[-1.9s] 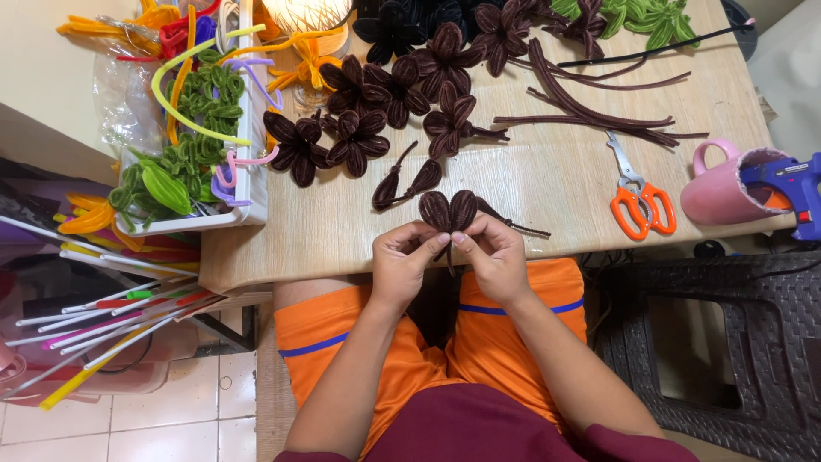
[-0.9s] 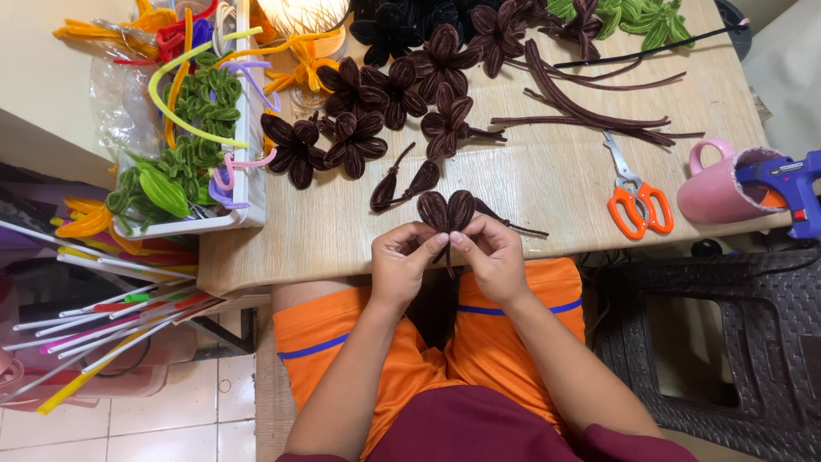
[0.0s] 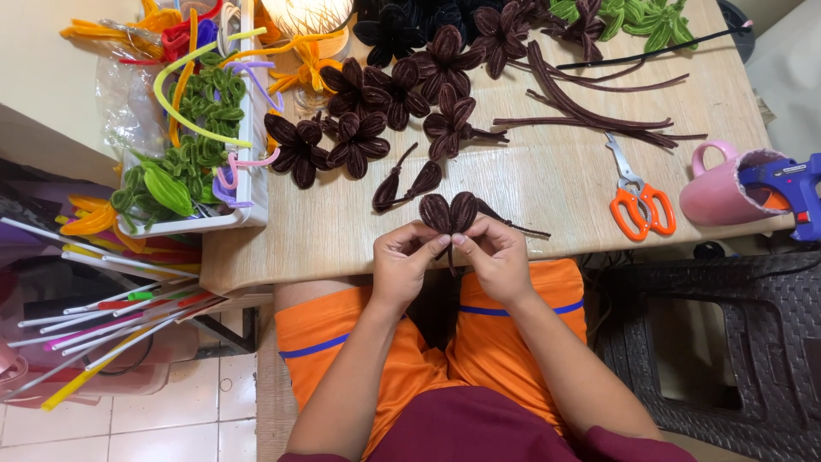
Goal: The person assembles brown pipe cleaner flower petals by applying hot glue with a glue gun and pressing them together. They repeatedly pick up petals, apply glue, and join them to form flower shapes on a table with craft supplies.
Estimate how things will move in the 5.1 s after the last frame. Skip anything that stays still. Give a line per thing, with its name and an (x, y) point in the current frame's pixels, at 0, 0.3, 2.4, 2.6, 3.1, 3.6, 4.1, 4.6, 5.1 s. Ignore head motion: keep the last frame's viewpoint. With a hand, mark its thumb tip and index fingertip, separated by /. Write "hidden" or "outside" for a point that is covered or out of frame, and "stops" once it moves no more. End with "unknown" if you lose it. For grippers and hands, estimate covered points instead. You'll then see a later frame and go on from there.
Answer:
joined pair of brown pipe cleaner petals: (449, 214) (450, 215) (547, 164) stops
brown pipe cleaner petal: (427, 178) (427, 178) (427, 178) (420, 202) (432, 204) (428, 200) (442, 204) stops
blue hot glue gun: (790, 182) (790, 182) hidden (777, 175) (783, 219) (523, 243) (516, 244) stops
left hand: (452, 235)/(445, 234) (454, 237)/(448, 237) (413, 206)/(422, 198) (422, 204)/(424, 194) (435, 220)/(438, 213) (426, 220)/(429, 217) (439, 226)/(441, 223) stops

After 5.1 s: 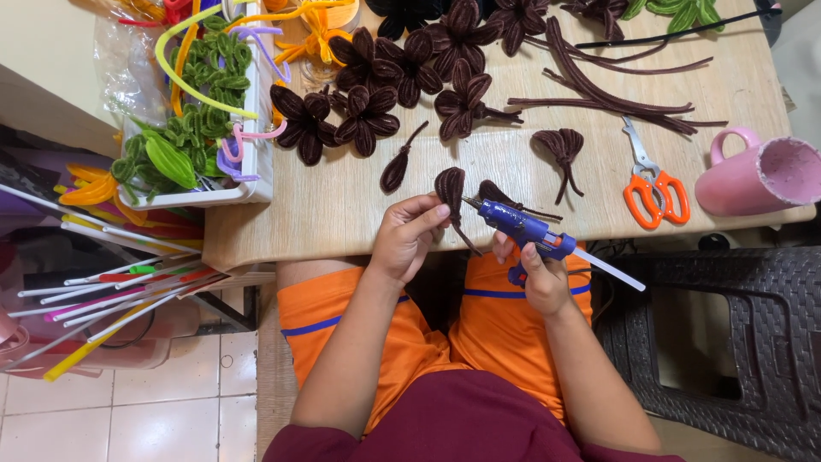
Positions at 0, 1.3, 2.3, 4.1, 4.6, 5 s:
blue hot glue gun: (525, 230) (524, 233) (521, 234) hidden (788, 169) (799, 182)
left hand: (447, 209)/(448, 205) (447, 206)/(449, 203) (443, 205)/(445, 200) (434, 204)/(432, 197) (436, 207)/(435, 202) (443, 205)/(443, 202)

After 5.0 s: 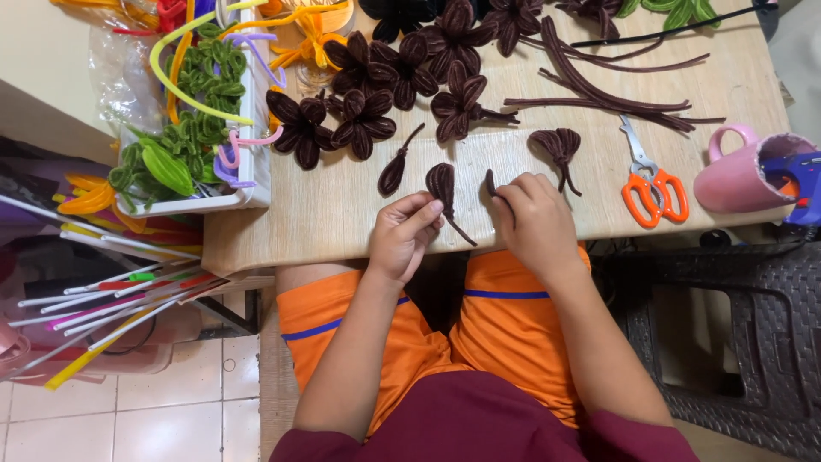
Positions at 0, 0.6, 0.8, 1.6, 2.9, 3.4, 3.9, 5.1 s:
brown pipe cleaner petal: (491, 186) (486, 185) (489, 184) (491, 184) (507, 174) (494, 180) (509, 178) (486, 187)
right hand: (493, 202)/(496, 197) (493, 200)/(493, 198) (492, 198)/(492, 197) (498, 200)/(500, 195) (510, 202)/(505, 188) (511, 205)/(504, 195) (523, 206)/(508, 207) (503, 207)/(507, 193)

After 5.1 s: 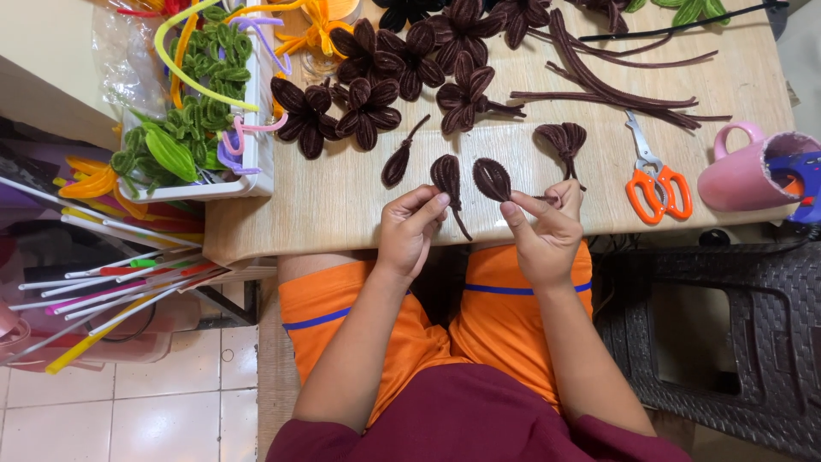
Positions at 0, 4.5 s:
brown pipe cleaner petal: (493, 180) (481, 194)
right hand: (508, 201)/(513, 187) (723, 307)/(706, 295)

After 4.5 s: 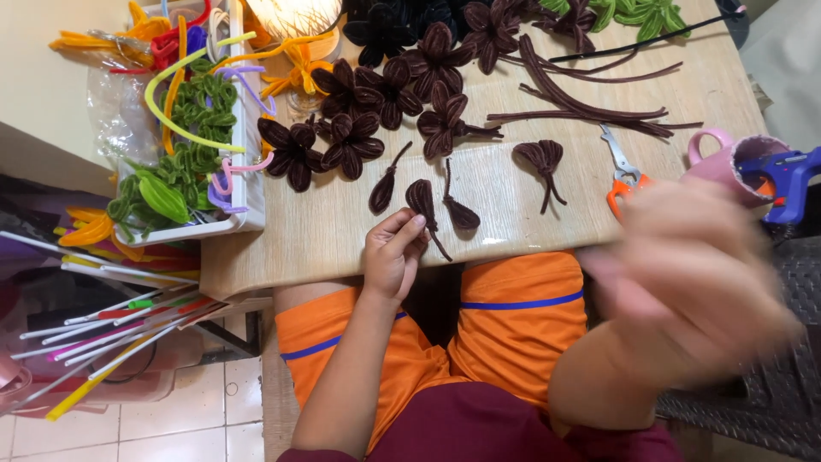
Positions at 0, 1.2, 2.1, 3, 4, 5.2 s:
brown pipe cleaner petal: (462, 214) (469, 192) (452, 196) stops
left hand: (421, 220)/(422, 221) (424, 214)/(425, 215) (428, 214)/(431, 222) (438, 216)/(434, 217) stops
right hand: (672, 319)/(657, 309) (463, 214)/(459, 211) (444, 215)/(439, 213) (446, 214)/(444, 220) (446, 217)/(442, 218) (446, 218)/(440, 213)

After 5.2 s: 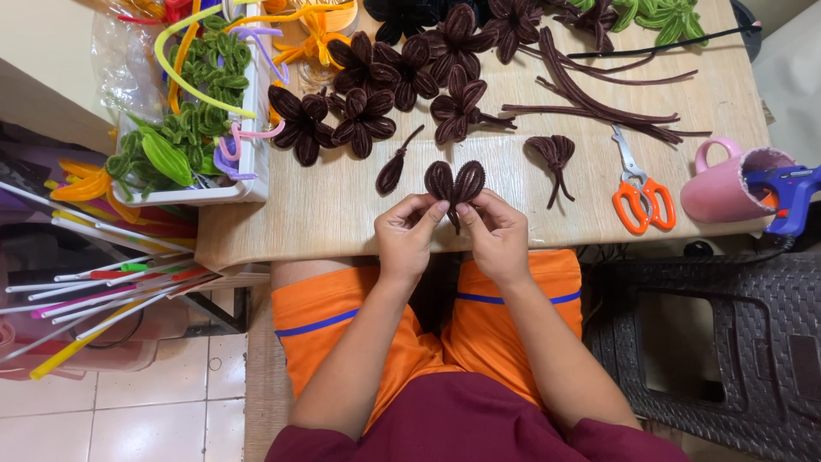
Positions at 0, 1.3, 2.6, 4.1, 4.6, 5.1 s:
left hand: (452, 201)/(447, 201) (449, 205)/(444, 204) (455, 213)/(455, 217) (448, 208)/(453, 208) (449, 209)/(449, 202) (451, 214)/(446, 209)

